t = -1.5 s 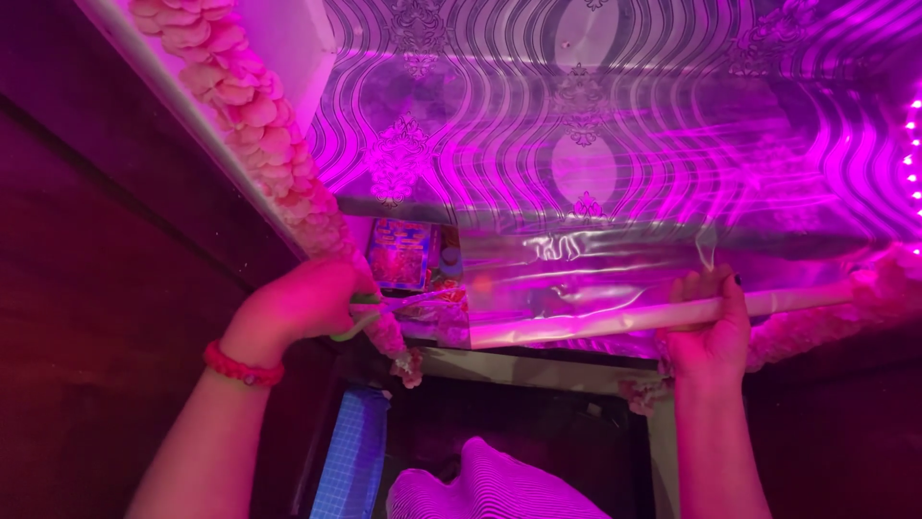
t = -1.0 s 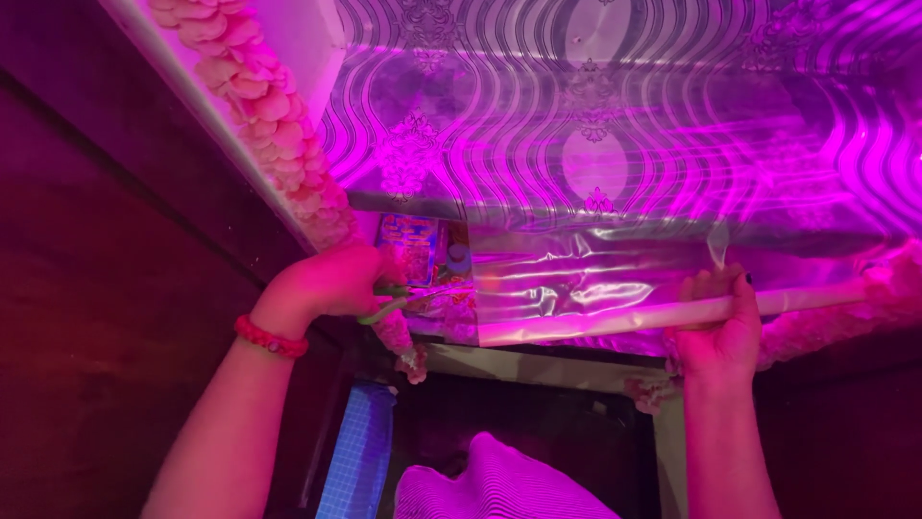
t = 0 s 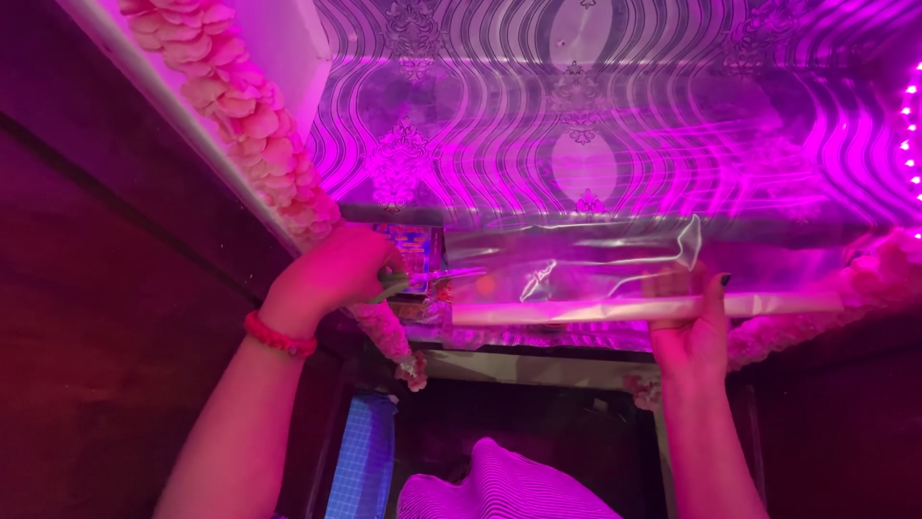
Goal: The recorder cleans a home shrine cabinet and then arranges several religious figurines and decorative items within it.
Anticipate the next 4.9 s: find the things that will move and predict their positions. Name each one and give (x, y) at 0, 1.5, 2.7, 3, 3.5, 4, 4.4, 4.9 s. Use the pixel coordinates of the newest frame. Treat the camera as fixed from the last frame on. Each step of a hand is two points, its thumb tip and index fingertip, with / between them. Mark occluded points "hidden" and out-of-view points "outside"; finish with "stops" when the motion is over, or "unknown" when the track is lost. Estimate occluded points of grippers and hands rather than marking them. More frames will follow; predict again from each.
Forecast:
green-handled scissors: (412, 281) (424, 187) (436, 151) (494, 329) (592, 487) (609, 479) (602, 454) (603, 449)
roll of clear plastic film: (648, 308) (690, 185) (666, 241) stops
clear plastic sheet: (591, 262) (558, 217) (526, 237) (526, 237) (526, 237) (529, 248) stops
left hand: (385, 294)/(397, 274) (448, 231)/(414, 182) (452, 189)/(429, 143) (494, 398)/(503, 358) outside/(595, 496) outside/(611, 500) (606, 504)/(606, 474) (607, 499)/(608, 470)
right hand: (725, 274)/(702, 267) (673, 104)/(681, 102) (693, 98)/(714, 90) (777, 342)/(725, 328) (645, 378)/(638, 368) (641, 380)/(631, 366) (632, 383)/(617, 366) (628, 390)/(613, 377)

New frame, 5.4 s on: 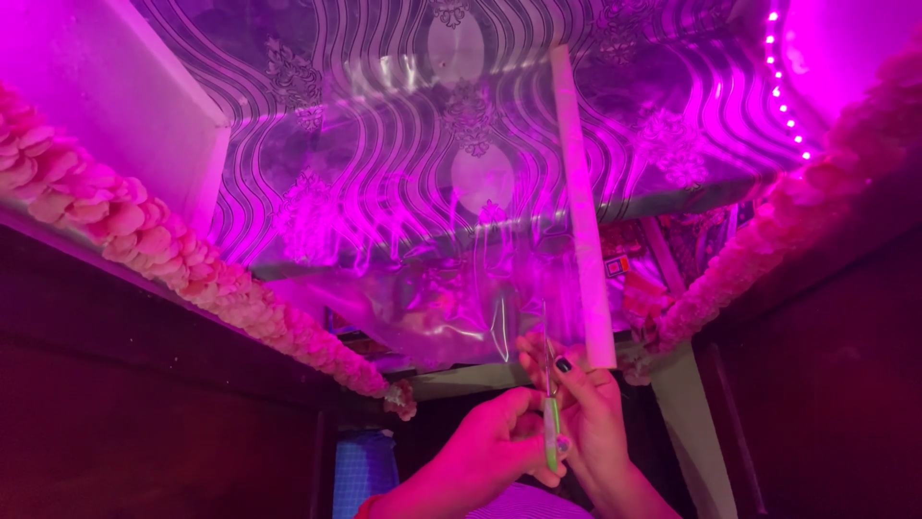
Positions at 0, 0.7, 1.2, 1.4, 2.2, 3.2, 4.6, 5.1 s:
green-handled scissors: (550, 401) (548, 357) (546, 323) (546, 303) (538, 255) (539, 171) (560, 109) (549, 75)
clear plastic sheet: (447, 248) (441, 251) (441, 249) (438, 250) (433, 235) (443, 248) (470, 244) (462, 255)
left hand: (557, 446)/(562, 419) (560, 397)/(564, 378) (557, 348)/(557, 349) (556, 330)/(558, 334) (548, 266)/(548, 277) (548, 184)/(549, 197) (570, 121)/(567, 134) (558, 82)/(552, 101)
right hand: (565, 361)/(544, 347) (566, 364)/(541, 342) (570, 364)/(557, 355) (565, 366)/(558, 343) (555, 363)/(546, 339) (560, 362)/(557, 344) (580, 357)/(575, 351) unknown

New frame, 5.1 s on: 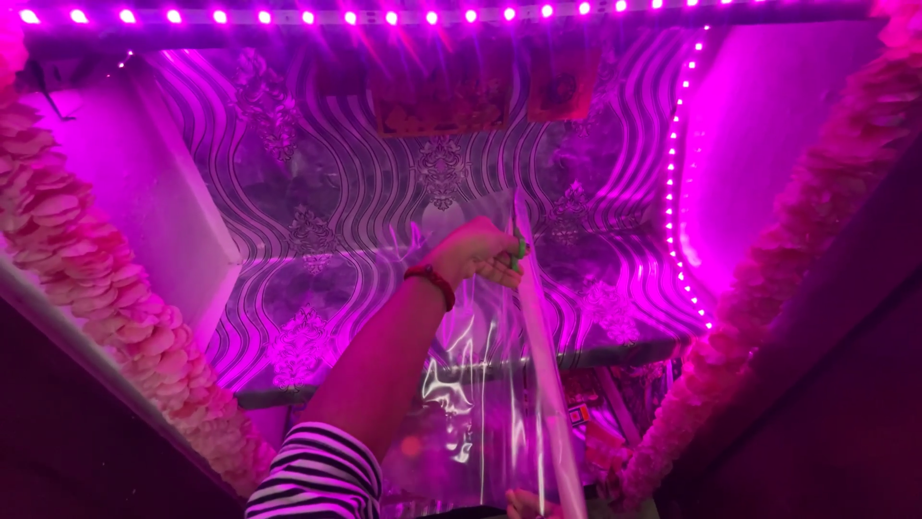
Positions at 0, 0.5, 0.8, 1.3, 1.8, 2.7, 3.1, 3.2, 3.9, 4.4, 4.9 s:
green-handled scissors: (517, 238) (459, 208) (305, 300) (277, 322) (270, 342) stops
roll of clear plastic film: (547, 375) (548, 391) (548, 395) (590, 393) outside (574, 493) stops
clear plastic sheet: (437, 383) (429, 394) (422, 404) (422, 404) (424, 371) (462, 356) (463, 325) stops
left hand: (525, 243)/(520, 256) (458, 227)/(446, 212) (293, 310)/(284, 308) (325, 339)/(315, 322) (407, 370)/(392, 326) (438, 363)/(411, 332) (442, 325)/(426, 293) (436, 324)/(413, 291) (414, 328)/(390, 296) (405, 346)/(386, 308) (404, 404)/(394, 329)

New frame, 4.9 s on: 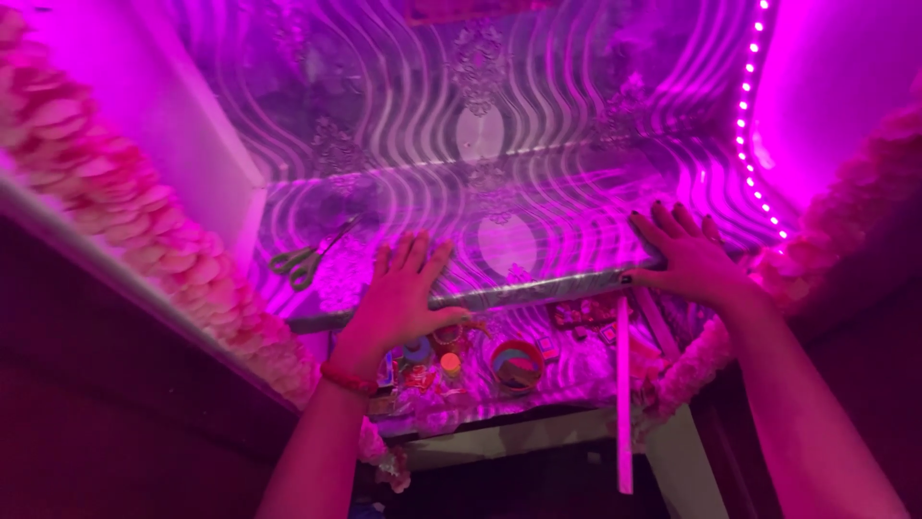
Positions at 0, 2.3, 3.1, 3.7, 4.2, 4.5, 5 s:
green-handled scissors: (313, 255) outside outside outside stops
right hand: (628, 280)/(634, 213) outside outside outside outside outside outside

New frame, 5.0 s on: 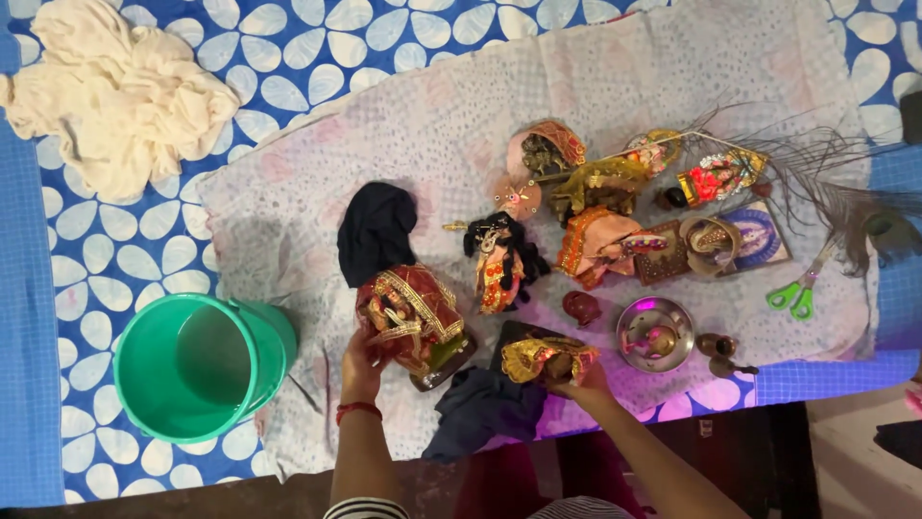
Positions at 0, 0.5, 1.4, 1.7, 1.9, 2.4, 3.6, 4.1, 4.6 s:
figurine with red veil and pearl necklace: (415, 321) (419, 326) (441, 315) (441, 312) (442, 305) (550, 393) hidden hidden hidden
figurine with yellow veil on black base: (543, 362) (549, 366) (555, 364) (566, 361) (603, 379) outside hidden hidden hidden
left hand: (360, 326)/(377, 323) (387, 330)/(385, 325) (424, 328)/(414, 312) (431, 339)/(417, 318) (426, 343)/(409, 318) outside/(556, 487) unknown
right hand: (549, 387)/(556, 353) (554, 390)/(560, 358) (560, 380)/(562, 355) (567, 386)/(585, 348) (600, 394)/(619, 351) outside unknown

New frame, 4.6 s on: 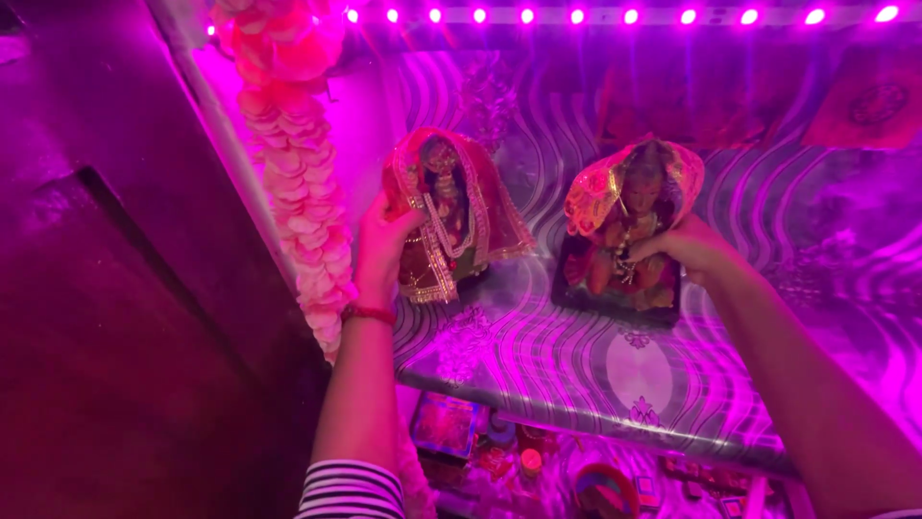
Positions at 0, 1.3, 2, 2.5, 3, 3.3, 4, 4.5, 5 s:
figurine with red veil and pearl necklace: (449, 213) (442, 213) (437, 199) (437, 195) (436, 195) (437, 192) (438, 194) (435, 198) (433, 204)
left hand: (423, 216)/(413, 187) (426, 247)/(380, 215) (441, 254)/(390, 216) (439, 258)/(394, 224) (430, 259)/(396, 236) (428, 259)/(395, 233) (429, 266)/(397, 239) (425, 266)/(402, 251) (512, 286)/(488, 236)
right hand: (633, 254)/(627, 222) (497, 239)/(500, 219) (453, 224)/(477, 198) (467, 241)/(483, 204) (477, 251)/(494, 214) (460, 255)/(475, 217) (464, 254)/(481, 221) (467, 256)/(483, 236) (600, 314)/(615, 305)

